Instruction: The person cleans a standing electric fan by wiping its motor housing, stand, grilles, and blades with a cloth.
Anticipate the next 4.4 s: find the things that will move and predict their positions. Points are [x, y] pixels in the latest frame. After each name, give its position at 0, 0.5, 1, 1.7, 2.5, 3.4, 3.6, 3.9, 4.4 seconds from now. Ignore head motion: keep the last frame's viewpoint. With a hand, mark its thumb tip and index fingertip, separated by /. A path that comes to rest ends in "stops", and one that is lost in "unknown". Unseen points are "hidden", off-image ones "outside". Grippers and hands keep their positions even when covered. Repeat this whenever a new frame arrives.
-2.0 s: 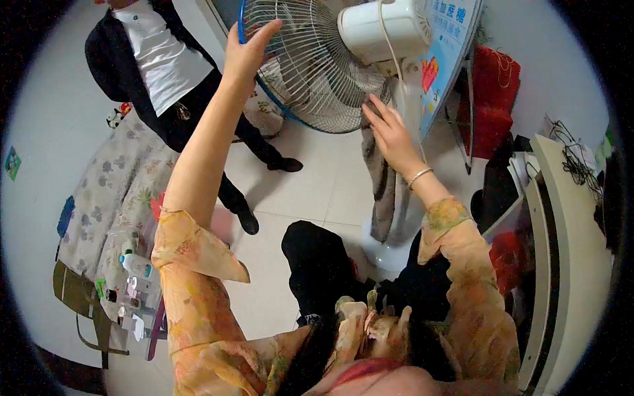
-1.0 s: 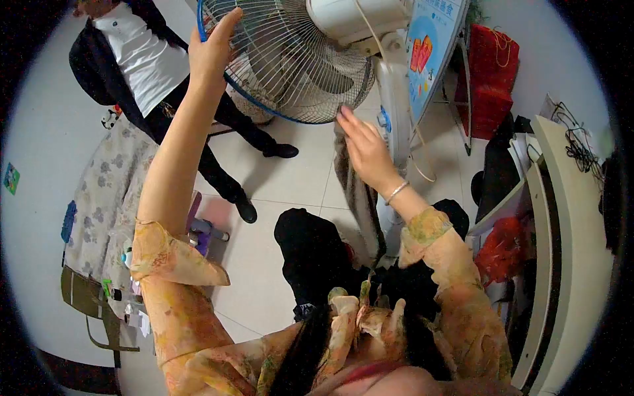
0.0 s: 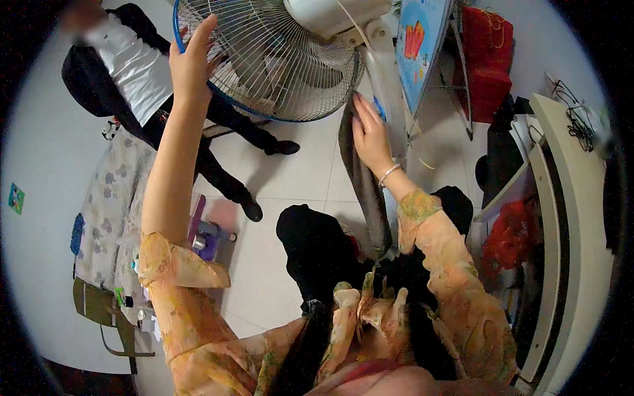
white standing fan with blue-rimmed grille: [302, 45] [299, 46] [299, 48] [294, 48] [290, 31] [227, 38] [253, 31] [261, 22] [334, 12]
gray-brown cleaning cloth: [361, 178] [330, 151] [313, 195] [337, 133] [264, 95] [257, 123] [287, 160] [342, 145] outside
left hand: [211, 23]/[203, 25] [206, 26]/[203, 27] [208, 26]/[204, 26] [202, 21]/[203, 22] [175, 21]/[182, 23] [169, 29]/[175, 25] [186, 28]/[188, 23] [228, 45]/[165, 24] [446, 114]/outside
right hand: [357, 117]/[355, 96] [341, 130]/[344, 110] [307, 145]/[300, 132] [343, 120]/[343, 110] outside [209, 17]/[177, 22] [284, 27]/[249, 24] outside unknown

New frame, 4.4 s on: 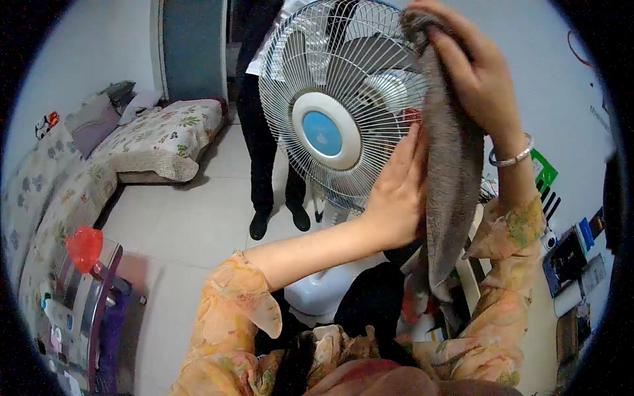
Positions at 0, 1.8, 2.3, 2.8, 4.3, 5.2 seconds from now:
white standing fan with blue-rimmed grille: [355, 119] hidden [378, 143] [395, 137] stops
gray-brown cleaning cloth: [451, 153] hidden [406, 181] [386, 254] [337, 260] [333, 264]

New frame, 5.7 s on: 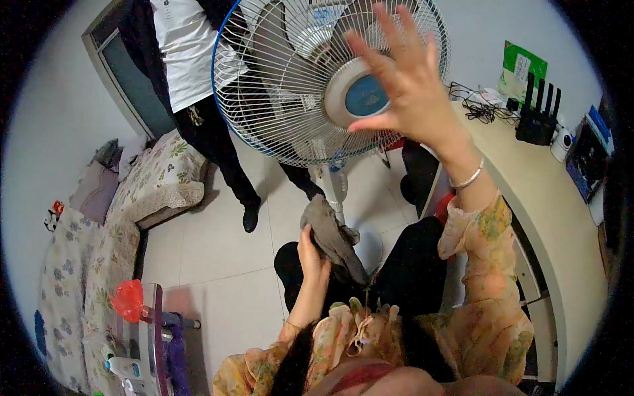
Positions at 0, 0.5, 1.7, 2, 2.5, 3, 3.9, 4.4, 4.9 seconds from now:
white standing fan with blue-rimmed grille: [335, 89] [335, 89] [315, 109] [350, 76] [343, 71] [345, 77] [339, 71] [335, 76] [336, 76]
gray-brown cleaning cloth: [333, 236] [325, 216] [352, 114] [410, 102] [400, 68] [380, 144] [378, 109] [384, 91] [383, 88]
left hand: [306, 225]/[316, 217] [309, 215]/[307, 202] [297, 133]/[244, 108] [354, 136]/[301, 99] [384, 128]/[361, 86] [378, 113]/[359, 80] [375, 127]/[346, 82] [364, 113]/[352, 92] [378, 128]/[343, 79]
right hand: [364, 54]/[353, 11] [370, 197]/[366, 192] outside [407, 7]/outside [317, 25]/[297, 31] [381, 48]/[363, 54] [360, 40]/[340, 47] [337, 42]/[333, 45] [360, 11]/[336, 21]

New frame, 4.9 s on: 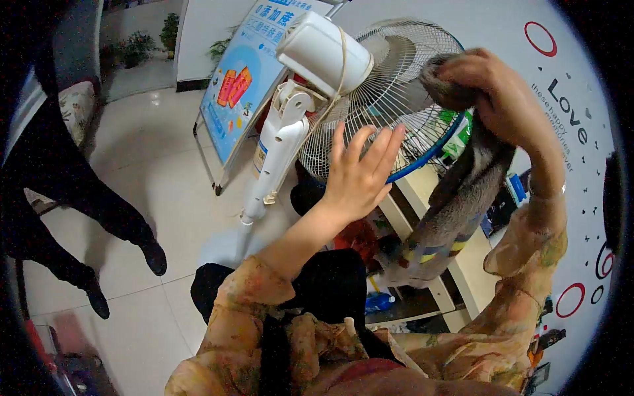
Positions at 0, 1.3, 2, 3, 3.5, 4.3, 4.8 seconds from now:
white standing fan with blue-rimmed grille: [347, 97] [335, 90] [323, 89] [321, 86] [319, 74] [337, 77] [359, 93]
gray-brown cleaning cloth: [461, 178] [407, 132] [374, 140] [364, 145] [339, 117] [349, 148] [436, 142]
left hand: [388, 184]/[401, 129] [374, 179]/[376, 159] [393, 177]/[390, 140] [377, 191]/[378, 153] [383, 187]/[393, 140] [390, 186]/[389, 149] [393, 174]/[391, 133]
right hand: [484, 94]/[451, 76] [385, 50]/[371, 48] [378, 42]/[377, 42] [381, 60]/[361, 73] [366, 51]/[364, 46] [384, 90]/[365, 84] [491, 75]/[465, 44]

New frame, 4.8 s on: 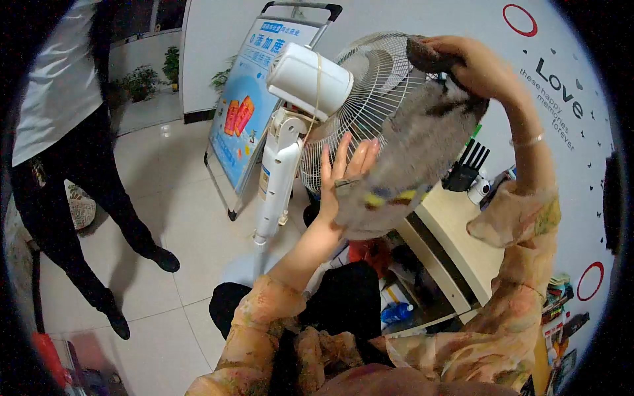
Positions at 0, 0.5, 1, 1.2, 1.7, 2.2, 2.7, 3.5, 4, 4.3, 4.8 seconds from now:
white standing fan with blue-rimmed grille: [337, 111] [354, 110] [374, 117] [348, 111] [326, 114] [321, 109] [307, 104] [284, 92] [286, 99] [287, 98] [281, 103]
gray-brown cleaning cloth: [416, 144] [422, 181] [400, 218] [407, 209] [392, 210] [402, 194] [384, 198] [299, 181] [287, 207] [334, 179] [373, 163]
left hand: [381, 179]/[373, 142] [376, 191]/[377, 145] [277, 155]/[250, 130] [290, 172]/[262, 145] [287, 193]/[268, 177] [286, 203]/[257, 189] [277, 201]/[247, 189] [272, 198]/[242, 185] [271, 200]/[240, 185] [273, 197]/[244, 184] [230, 134]/[229, 137]
right hand: [456, 69]/[427, 46] [429, 132]/[421, 107] [404, 198]/[397, 176] [414, 189]/[408, 167] [410, 177]/[405, 153] [422, 174]/[420, 149] [401, 170]/[399, 145] [291, 136]/[276, 116] [288, 178]/[275, 160] [346, 142]/[330, 116] [378, 134]/[374, 108]

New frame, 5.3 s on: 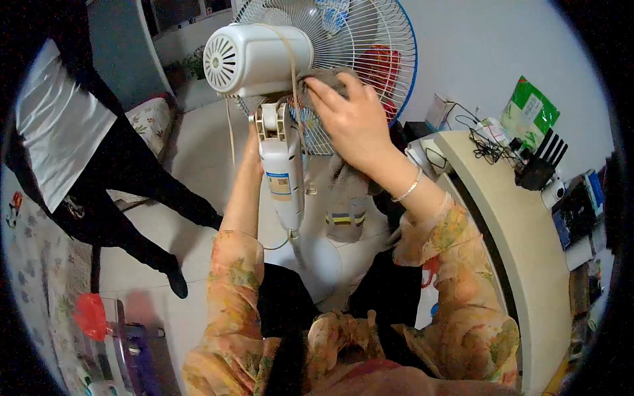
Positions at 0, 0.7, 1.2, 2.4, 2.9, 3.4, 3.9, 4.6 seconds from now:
white standing fan with blue-rimmed grille: [292, 84] [321, 90] [338, 76] [263, 89] [264, 100] [259, 175] [417, 145] [380, 122]
gray-brown cleaning cloth: [345, 173] [390, 183] [359, 219] [376, 237] [304, 262] [424, 247] [485, 194] [447, 235]
left hand: [253, 113]/[277, 110] [312, 163]/[278, 132] [391, 131]/[313, 42] [270, 143]/[262, 125] [260, 131]/[258, 118] [230, 125]/[237, 114] [259, 3]/outside [374, 142]/[225, 12]
right hand: [336, 114]/[316, 90] [394, 174]/[397, 142] [360, 203]/[366, 169] [373, 241]/[383, 205] [315, 284]/[311, 271] [426, 244]/[449, 221] [449, 203]/[507, 181] [475, 136]/[497, 83]

